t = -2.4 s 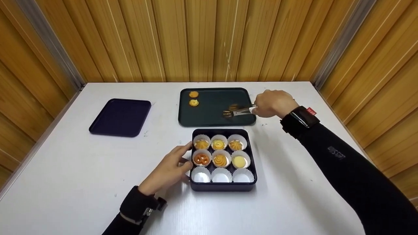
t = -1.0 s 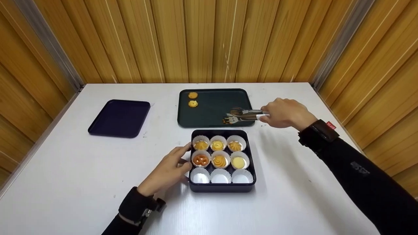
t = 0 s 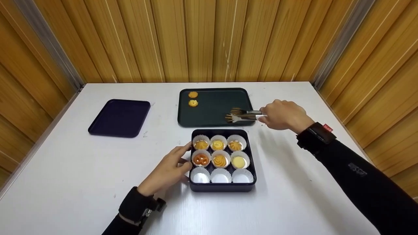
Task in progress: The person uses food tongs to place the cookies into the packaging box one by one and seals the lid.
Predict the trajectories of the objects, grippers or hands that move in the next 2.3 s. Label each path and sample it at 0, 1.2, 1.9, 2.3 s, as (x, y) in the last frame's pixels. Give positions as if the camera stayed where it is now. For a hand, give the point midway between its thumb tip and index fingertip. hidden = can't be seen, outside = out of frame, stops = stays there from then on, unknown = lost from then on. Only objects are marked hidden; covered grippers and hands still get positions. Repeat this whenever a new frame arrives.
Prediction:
metal food tongs: (259, 115) (243, 164) (244, 162) (244, 120)
golden swirl cookie: (232, 117) (200, 174) (199, 176) (200, 177)
right hand: (268, 122) (252, 168) (250, 166) (249, 127)

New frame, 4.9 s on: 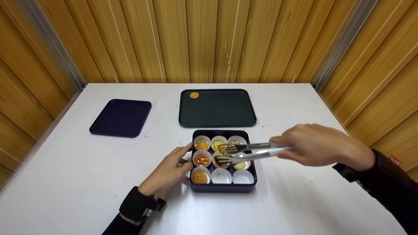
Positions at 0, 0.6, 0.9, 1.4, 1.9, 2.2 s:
metal food tongs: (269, 149) (266, 167) (268, 166) (259, 123) (232, 112) (225, 107)
pale yellow ridged cookie: (223, 154) (220, 175) stops
right hand: (281, 158) (279, 173) (280, 172) (264, 129) (239, 113) (230, 111)

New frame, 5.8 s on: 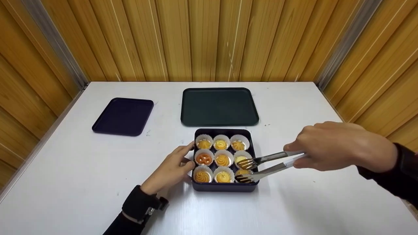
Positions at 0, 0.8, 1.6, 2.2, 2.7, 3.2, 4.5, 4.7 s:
metal food tongs: (289, 159) (290, 158) (311, 139) (306, 146) stops
dark blue square lid: (123, 116) (123, 116) (123, 116) (123, 116) (123, 116) (123, 116) (139, 117) hidden
left hand: (198, 154) (198, 154) (198, 154) (198, 154) (190, 146) (130, 132) (121, 127) unknown
right hand: (302, 168) (300, 167) (314, 144) (312, 153) (305, 143) (269, 154) (267, 149) unknown

